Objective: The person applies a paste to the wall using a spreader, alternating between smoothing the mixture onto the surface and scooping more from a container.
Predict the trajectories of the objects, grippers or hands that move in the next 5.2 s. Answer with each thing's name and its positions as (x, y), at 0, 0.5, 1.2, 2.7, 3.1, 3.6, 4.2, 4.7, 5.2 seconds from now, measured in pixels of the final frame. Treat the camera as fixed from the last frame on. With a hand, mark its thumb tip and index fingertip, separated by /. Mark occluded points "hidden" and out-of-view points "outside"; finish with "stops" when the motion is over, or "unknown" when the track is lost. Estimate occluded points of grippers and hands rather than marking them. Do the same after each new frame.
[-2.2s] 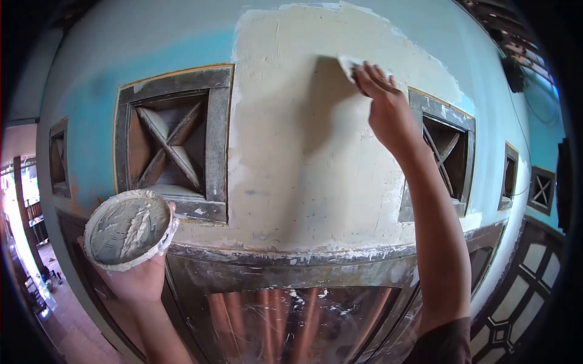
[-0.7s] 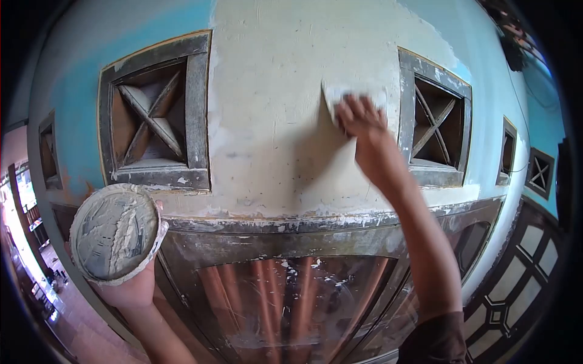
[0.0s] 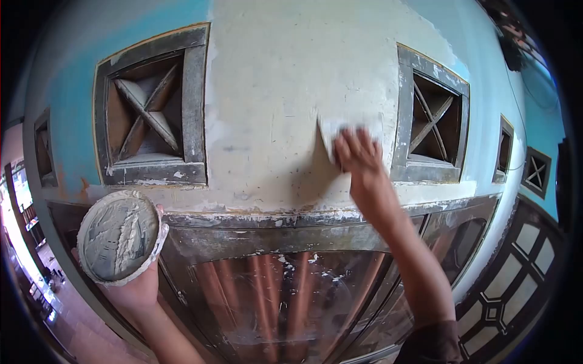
round lid of paste: (119, 238) (132, 234) (177, 237) (354, 299) (361, 299) (363, 307) (366, 311) (356, 319) (357, 320)
paste-covered red spreader: (349, 139) (367, 100) (371, 134) (406, 276) (415, 280) (417, 269) (413, 276) (407, 279) (405, 282)
left hand: (80, 254)/(100, 209) (89, 254)/(113, 209) (126, 258)/(155, 206) (314, 286)/(342, 272) (319, 298)/(349, 278) (320, 309)/(351, 289) (329, 309)/(355, 293) (324, 308)/(357, 298) (321, 317)/(350, 301)
right hand: (359, 167)/(340, 138) (379, 135)/(360, 101) (372, 164)/(365, 134) (413, 285)/(409, 274) (423, 288)/(423, 280) (427, 277)/(425, 271) (424, 281)/(423, 277) (418, 284)/(418, 281) (417, 287)/(417, 284)

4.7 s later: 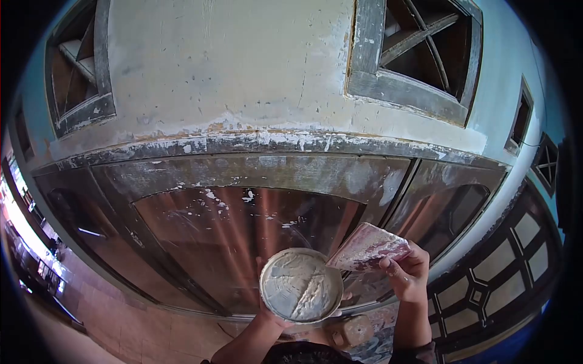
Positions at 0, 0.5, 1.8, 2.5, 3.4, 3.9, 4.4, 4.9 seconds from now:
round lid of paste: (301, 285) (301, 286) (210, 277) (188, 266) (129, 182) (90, 137) (113, 122) (95, 140)
paste-covered red spreader: (368, 249) (365, 252) (300, 259) (247, 245) (131, 105) hidden hidden hidden
left hand: (261, 262)/(306, 257) (255, 274)/(296, 259) (196, 340)/(208, 230) (148, 308)/(187, 221) (80, 194)/(116, 141) (54, 159)/(84, 104) (74, 141)/(108, 95) (57, 161)/(100, 106)
right hand: (384, 261)/(384, 255) (381, 264)/(382, 260) (310, 241)/(301, 237) (253, 230)/(247, 216) (131, 68)/(142, 64) unknown

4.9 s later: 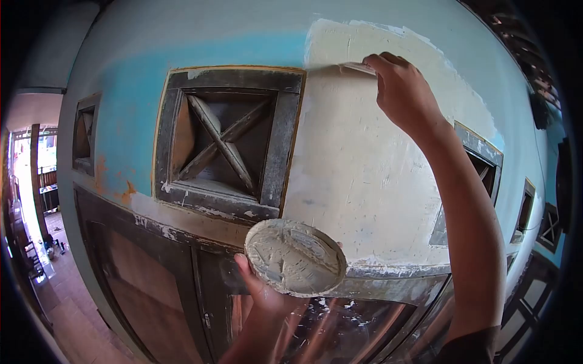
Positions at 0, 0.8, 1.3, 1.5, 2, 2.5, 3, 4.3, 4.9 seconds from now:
round lid of paste: (295, 258) (274, 266) (267, 273) (265, 277) (233, 286) (227, 295) (225, 302) (247, 311) (346, 348)
paste-covered red spreader: (363, 69) (353, 114) (341, 129) (352, 83) (334, 184) (319, 234) (375, 141) (431, 189) (406, 327)
left hand: (228, 255)/(284, 223) (212, 266)/(267, 232) (203, 276)/(260, 237) (202, 280)/(250, 246) (175, 289)/(227, 245) (165, 308)/(225, 256) (172, 313)/(221, 269) (223, 321)/(240, 277) (306, 357)/(350, 324)
right hand: (391, 80)/(367, 61) (363, 136)/(340, 109) (359, 151)/(329, 125) (367, 109)/(340, 81) (352, 203)/(324, 177) (319, 267)/(304, 238) (375, 168)/(356, 141) (434, 211)/(423, 190) (416, 324)/(411, 317)

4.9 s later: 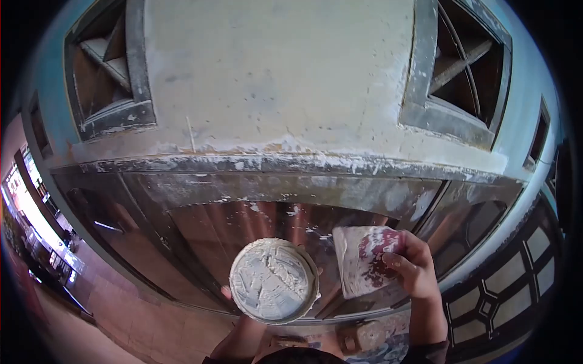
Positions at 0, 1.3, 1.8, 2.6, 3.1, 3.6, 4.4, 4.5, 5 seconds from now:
round lid of paste: (273, 280) hidden (339, 292) (326, 246) (264, 165) (251, 177) (251, 180) (247, 181) (226, 189)
paste-covered red spreader: (368, 260) (360, 273) (369, 279) (408, 207) outside outside outside outside outside
right hand: (383, 259)/(377, 244) (368, 262)/(360, 253) (376, 269)/(368, 256) (431, 200)/(422, 182) outside unknown

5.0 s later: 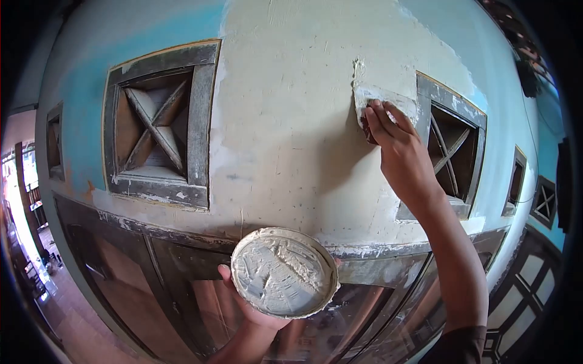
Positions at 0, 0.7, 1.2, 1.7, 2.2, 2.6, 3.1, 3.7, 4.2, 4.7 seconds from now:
round lid of paste: (284, 272) (274, 278) (274, 285) (262, 283) (257, 287) (253, 291) (247, 296) (242, 293) (226, 301) (223, 301)
paste-covered red spreader: (383, 111) (375, 102) (379, 82) (379, 81) (377, 117) (374, 92) (383, 74) (387, 72) (359, 176) (361, 136)
left hand: (220, 266)/(290, 232) (209, 269)/(284, 236) (209, 275)/(279, 246) (193, 276)/(260, 243) unknown
right hand: (389, 138)/(371, 108) (387, 130)/(364, 102) (389, 110)/(366, 78) (393, 112)/(371, 81) (392, 140)/(371, 111) (381, 121)/(362, 91) (389, 107)/(370, 74) (396, 111)/(375, 72) (375, 197)/(352, 162) (369, 167)/(349, 132)

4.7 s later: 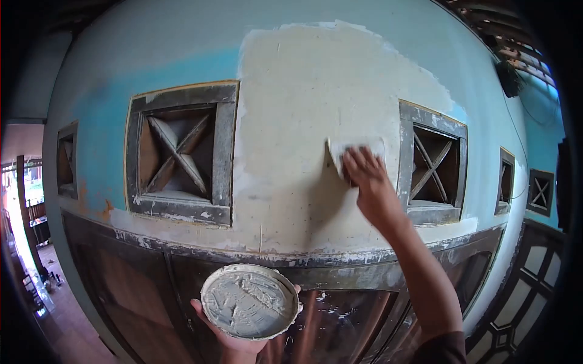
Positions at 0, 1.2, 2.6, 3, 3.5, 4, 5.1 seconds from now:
round lid of paste: (250, 301) (246, 294) (253, 291) (243, 294) (252, 294) (278, 294) (269, 288)
paste-covered red spreader: (356, 158) (372, 105) (370, 106) (339, 241) (338, 222) (366, 182) (371, 121)
left hand: (187, 301)/(245, 263) (185, 297)/(241, 254) (194, 292)/(248, 254) (188, 298)/(247, 259) (198, 301)/(251, 259) (217, 307)/(265, 255) (210, 298)/(255, 249)
right hand: (365, 183)/(346, 157) (382, 134)/(367, 104) (382, 136)/(364, 108) (352, 256)/(329, 236) (343, 248)/(327, 224) (365, 207)/(356, 182) (367, 145)/(359, 120)

